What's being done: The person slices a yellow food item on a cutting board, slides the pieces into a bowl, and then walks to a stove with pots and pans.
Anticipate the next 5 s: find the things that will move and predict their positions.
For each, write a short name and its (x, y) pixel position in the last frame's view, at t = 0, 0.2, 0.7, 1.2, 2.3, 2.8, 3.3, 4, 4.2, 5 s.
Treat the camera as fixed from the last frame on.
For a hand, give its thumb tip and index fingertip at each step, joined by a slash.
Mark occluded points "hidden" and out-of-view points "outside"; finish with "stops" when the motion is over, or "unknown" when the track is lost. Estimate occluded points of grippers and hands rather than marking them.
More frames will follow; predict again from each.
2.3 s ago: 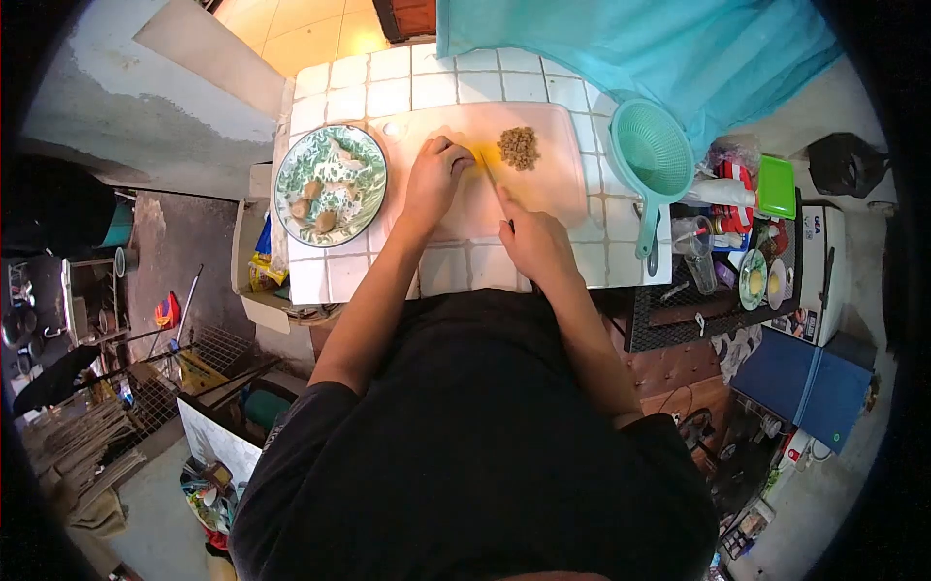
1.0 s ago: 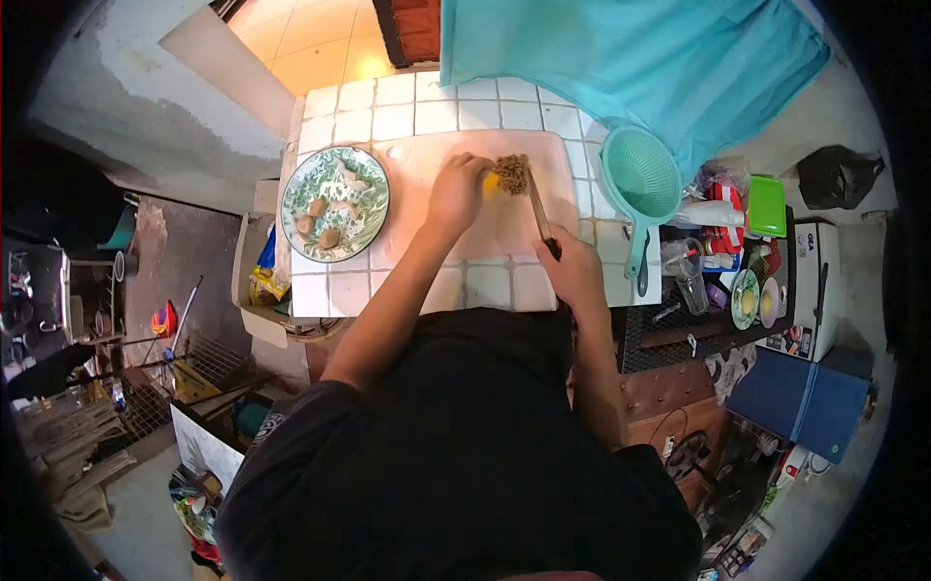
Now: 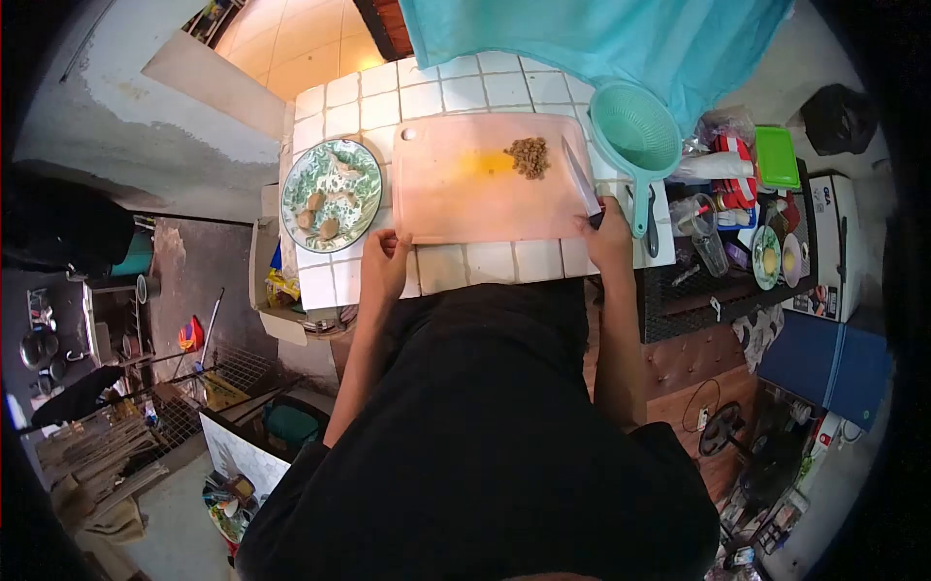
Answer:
kitchen knife with black handle: (582, 184) (595, 194) (656, 178) (604, 174) (522, 150) (565, 137) (573, 166) (526, 153) (582, 148) (651, 158)
pink cutting board: (490, 177) (500, 188) (510, 198) (412, 206) (433, 190) (446, 185) (445, 186) (430, 196) (425, 203) (487, 216)
teal plastic colander: (634, 132) (634, 132) (638, 131) (593, 130) (571, 118) (571, 118) (571, 118) (571, 118) (571, 118) (618, 106)
pile of chopped brown food: (528, 157) (528, 157) (556, 166) (441, 152) (517, 126) (566, 122) (567, 125) (567, 125) (567, 125) (612, 113)
left hand: (408, 234)/(395, 235) (410, 233)/(397, 243) (431, 234)/(432, 222) (334, 282)/(340, 259) (366, 261)/(368, 234) (363, 255)/(367, 227) (354, 255)/(358, 229) (346, 271)/(348, 244) (326, 280)/(330, 251) (398, 266)/(406, 244)
right hand: (576, 220)/(599, 201) (588, 232)/(607, 214) (645, 211)/(668, 204) (604, 215)/(626, 206) (542, 181)/(549, 169) (578, 158)/(587, 152) (594, 196)/(601, 187) (550, 177)/(558, 174) (589, 171)/(597, 165) (640, 182)/(664, 173)

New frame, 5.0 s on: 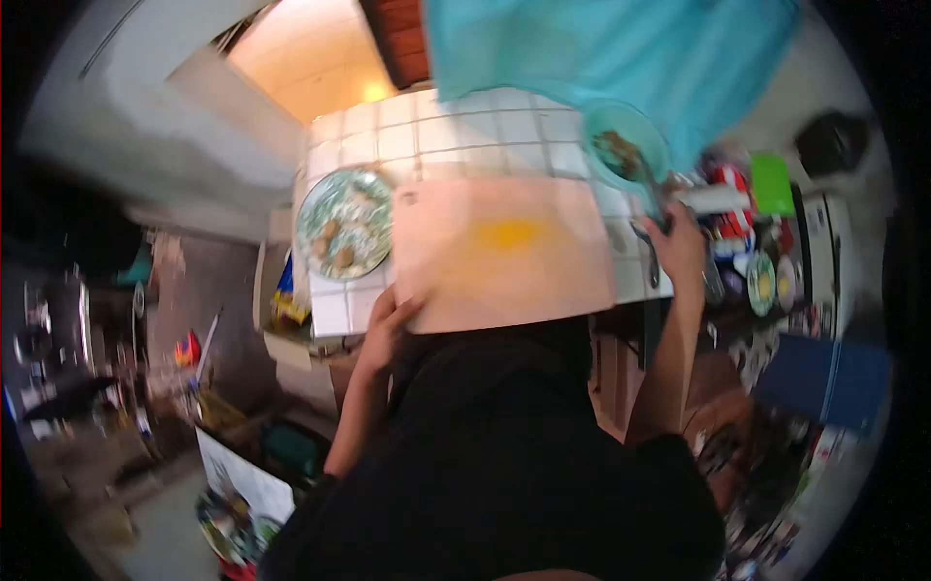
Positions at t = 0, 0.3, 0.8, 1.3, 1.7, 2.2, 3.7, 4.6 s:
kitchen knife with black handle: (655, 196) (581, 215) (537, 194) (500, 198) (499, 197) (514, 190) (476, 205) (480, 210)
pink cutting board: (502, 251) (511, 224) (485, 199) stops
brown meatball piece: (343, 259) (343, 259) (343, 259) (343, 259) (343, 254) (445, 192) (463, 194) (467, 197)
left hand: (418, 298)/(424, 276) (444, 262)/(451, 247) (472, 280)/(435, 233) (449, 227)/(445, 201) (349, 262)/(340, 249) (448, 200)/(445, 180) (464, 206)/(464, 192) (463, 205)/(463, 193)
right hand: (645, 220)/(666, 210) (578, 235)/(583, 229) (531, 214)/(529, 208) (510, 221)/(515, 199) (512, 221)/(515, 200) (510, 212)/(518, 199) (487, 251)/(483, 212) (488, 244)/(488, 205)

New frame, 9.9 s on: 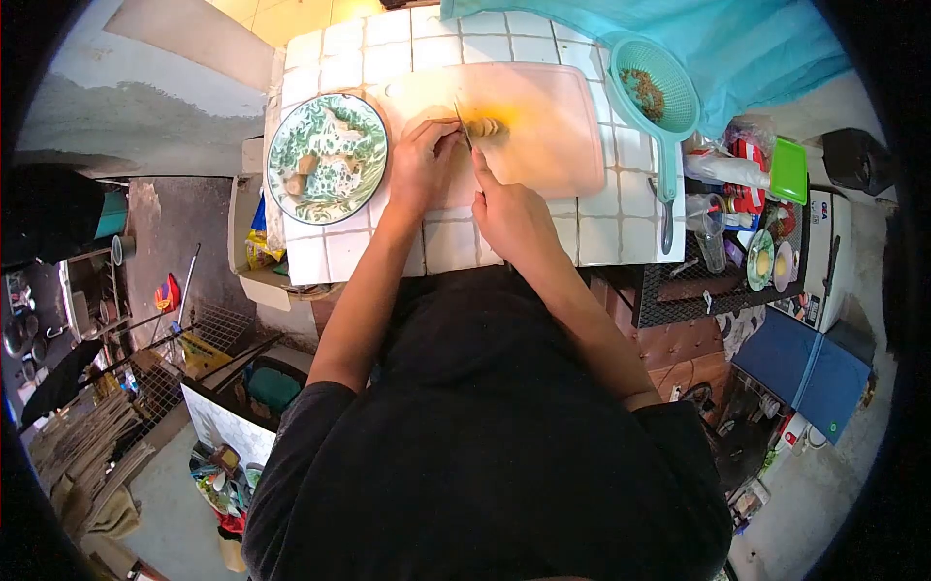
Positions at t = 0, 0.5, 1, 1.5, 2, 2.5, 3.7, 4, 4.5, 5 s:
kitchen knife with black handle: (470, 147) (468, 143) (477, 145) (546, 158) (547, 134) (562, 136) (349, 293) hidden hidden hidden
brown meatball piece: (461, 129) (460, 129) (458, 127) (468, 126) (492, 131) (492, 131) (492, 131) hidden hidden hidden
left hand: (457, 136)/(456, 125) (454, 137)/(455, 126) (453, 134)/(454, 123) (469, 143)/(468, 111) (460, 169)/(454, 147) (483, 175)/(474, 153) (166, 382)/(180, 386) (183, 455)/(185, 449) (281, 537)/(280, 533) (393, 559)/(391, 555)
right hand: (477, 197)/(477, 152) (476, 200)/(478, 155) (489, 181)/(490, 140) (547, 189)/(552, 157) (539, 162)/(551, 140) (548, 159)/(567, 136) (184, 364)/(179, 357) (194, 428)/(194, 428) (248, 503)/(252, 505) (331, 551)/(336, 551)

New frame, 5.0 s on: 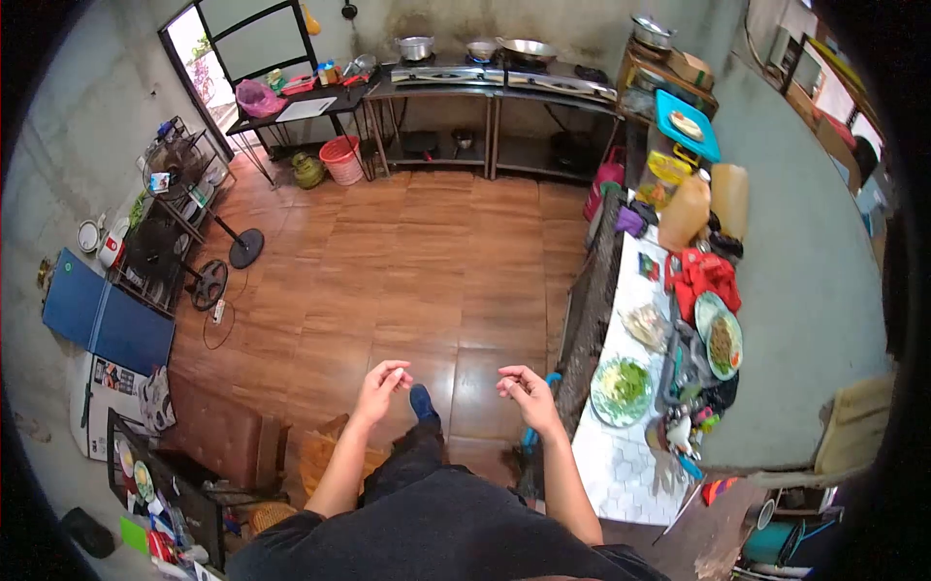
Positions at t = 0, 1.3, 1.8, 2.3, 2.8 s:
left hand: (399, 369)/(407, 364) (381, 94)/(384, 101) (420, 62)/(416, 65) (457, 56)/(456, 56) (465, 56)/(466, 59)
right hand: (506, 382)/(500, 373) (436, 97)/(434, 97) (453, 72)/(452, 72) (481, 62)/(479, 63) (487, 64)/(485, 67)

